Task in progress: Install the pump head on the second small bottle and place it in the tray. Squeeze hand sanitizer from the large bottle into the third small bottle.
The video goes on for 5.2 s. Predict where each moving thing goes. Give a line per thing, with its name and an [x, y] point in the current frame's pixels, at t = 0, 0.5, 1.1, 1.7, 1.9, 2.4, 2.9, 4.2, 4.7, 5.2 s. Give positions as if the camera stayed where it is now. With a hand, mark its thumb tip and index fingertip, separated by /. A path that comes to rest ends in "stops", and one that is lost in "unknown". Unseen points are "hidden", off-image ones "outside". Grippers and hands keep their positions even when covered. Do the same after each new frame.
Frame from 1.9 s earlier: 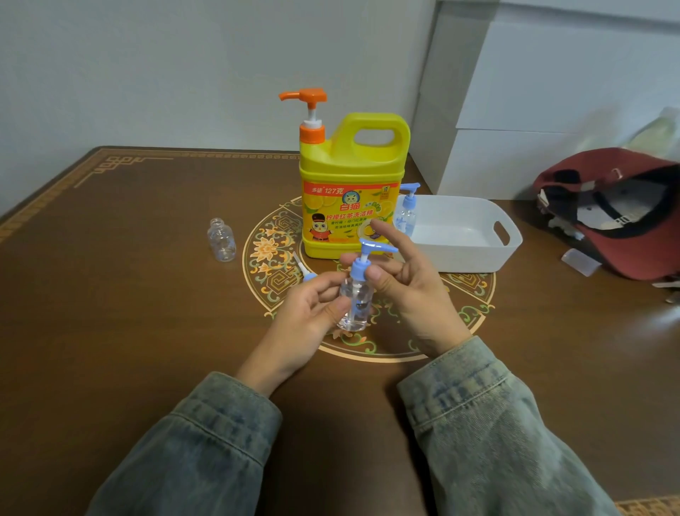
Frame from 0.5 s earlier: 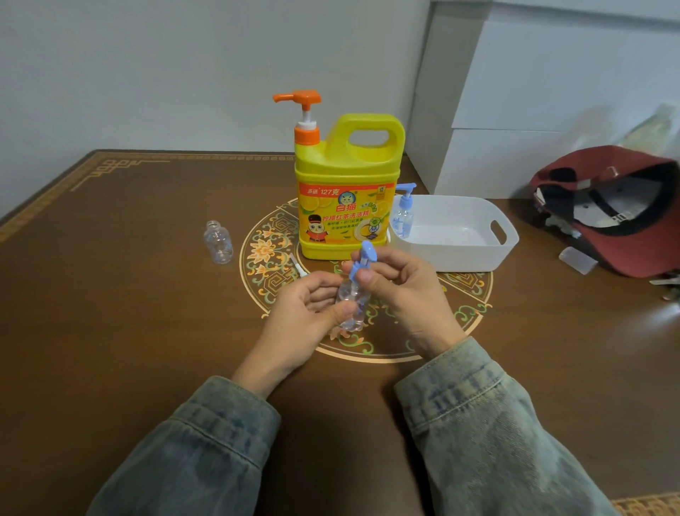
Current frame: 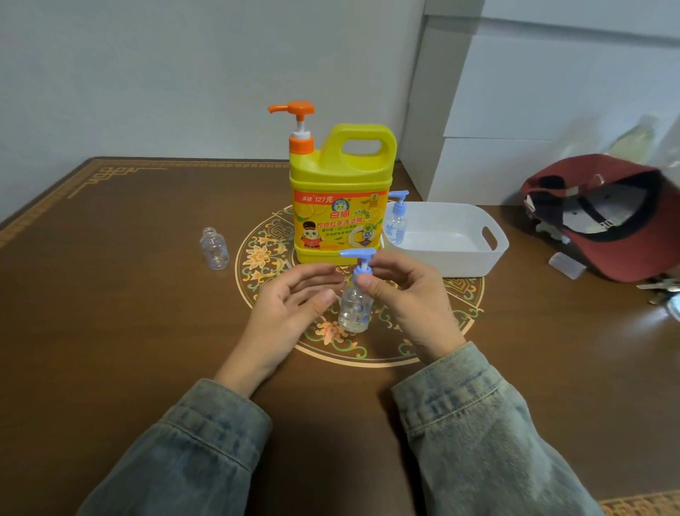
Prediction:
small clear bottle with blue pump: [356, 304] [439, 218] [421, 231] [426, 224] stops
small clear bottle: [215, 250] [215, 250] [215, 250] [215, 250] [213, 249] [208, 245] [236, 142] [263, 127] stops
left hand: [335, 291]/[331, 268] [353, 228]/[354, 208] [340, 210]/[344, 196] [295, 233]/[300, 212] [218, 250]/[221, 228] [225, 253]/[204, 230] [256, 158]/[238, 131] [272, 136]/[276, 109] stops
right hand: [356, 278]/[362, 260] [448, 182]/[453, 178] [424, 204]/[430, 198] [338, 231]/[342, 205] [271, 258]/[273, 229] [248, 258]/[242, 241] [302, 133]/[288, 101] [298, 125]/[286, 114] [307, 129]/[293, 111] [306, 125]/[291, 110]

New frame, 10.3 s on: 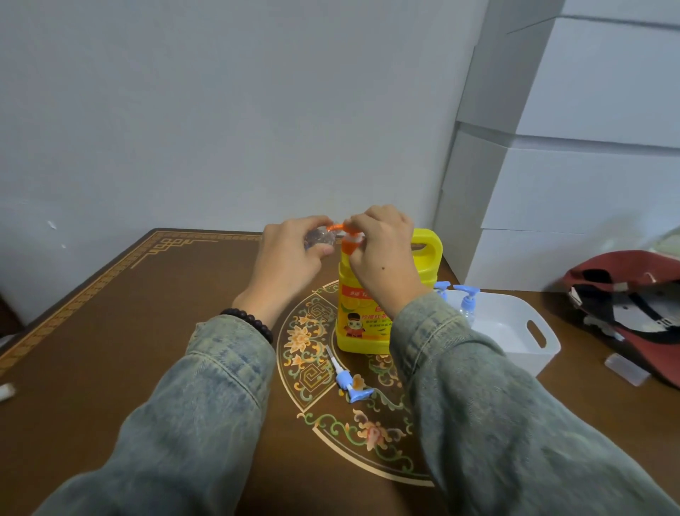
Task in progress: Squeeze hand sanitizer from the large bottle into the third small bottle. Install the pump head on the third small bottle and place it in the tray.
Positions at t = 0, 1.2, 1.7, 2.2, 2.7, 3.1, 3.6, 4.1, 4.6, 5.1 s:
small clear bottle: [319, 237] [296, 352] [305, 370] [315, 379] [330, 392] [334, 392] [338, 398] stops
blue pump head with tube: [346, 382] [342, 383] [351, 372] [384, 361] [362, 366] [343, 367] [350, 371] stops
left hand: [332, 243]/[334, 223] [303, 353]/[297, 329] [309, 372]/[306, 348] [324, 394]/[319, 361] [341, 410]/[338, 371] [340, 399]/[338, 366] [343, 408]/[340, 373] stops
right hand: [359, 243]/[349, 229] [343, 375]/[342, 360] [347, 371]/[346, 360] [380, 343]/[380, 351] [357, 363]/[365, 349] [354, 373]/[356, 336] [350, 376]/[355, 342] [351, 374]/[355, 345] [358, 373]/[360, 345] [346, 376]/[358, 350]

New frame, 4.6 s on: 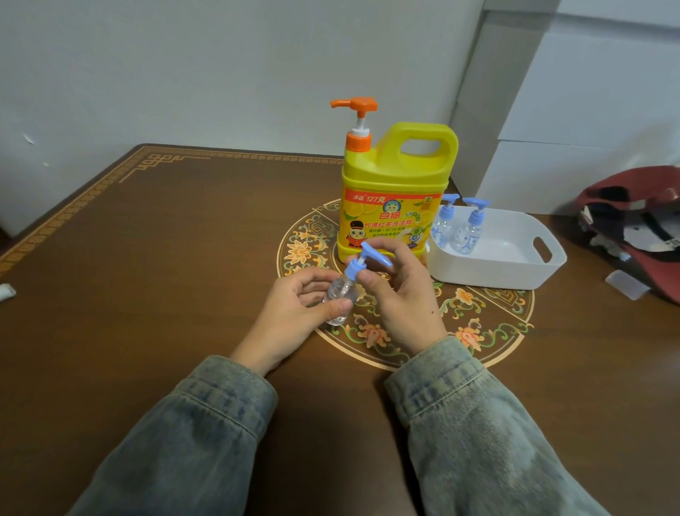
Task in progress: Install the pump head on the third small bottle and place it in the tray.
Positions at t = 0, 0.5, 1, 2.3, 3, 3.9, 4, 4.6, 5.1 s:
right hand: [360, 274]/[364, 246] [349, 276]/[362, 250] [362, 274]/[368, 251] [349, 280]/[378, 227] [360, 278]/[363, 244] [357, 277]/[370, 232] [348, 281]/[375, 232] [354, 282]/[357, 259] [358, 276]/[356, 260]

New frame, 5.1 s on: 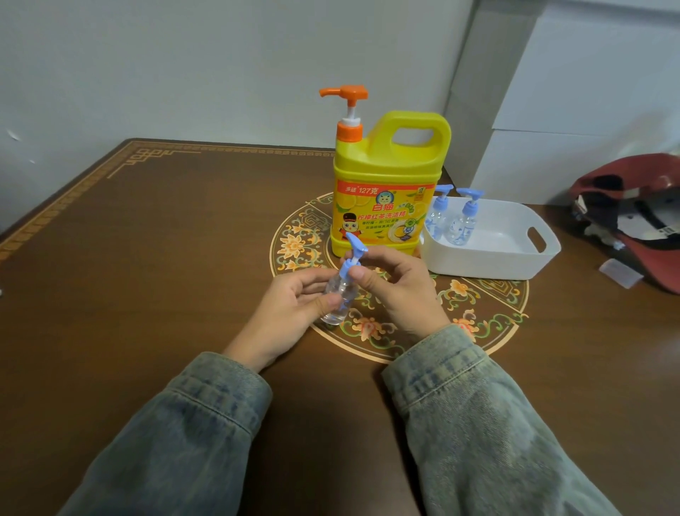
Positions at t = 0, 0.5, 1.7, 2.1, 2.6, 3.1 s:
small clear bottle: [339, 298] [339, 297] [348, 281] [398, 271] [514, 215] [490, 228]
blue pump head with tube: [352, 263] [350, 261] [361, 246] [418, 233] [526, 181] [496, 203]
left hand: [340, 298]/[347, 276] [342, 301]/[341, 278] [362, 293]/[347, 266] [416, 289]/[389, 257] [450, 225]/[451, 188] [434, 221]/[438, 195]
right hand: [351, 269]/[348, 253] [347, 271]/[340, 256] [354, 257]/[354, 246] [399, 244]/[410, 238] [530, 190]/[529, 166] [502, 211]/[497, 194]

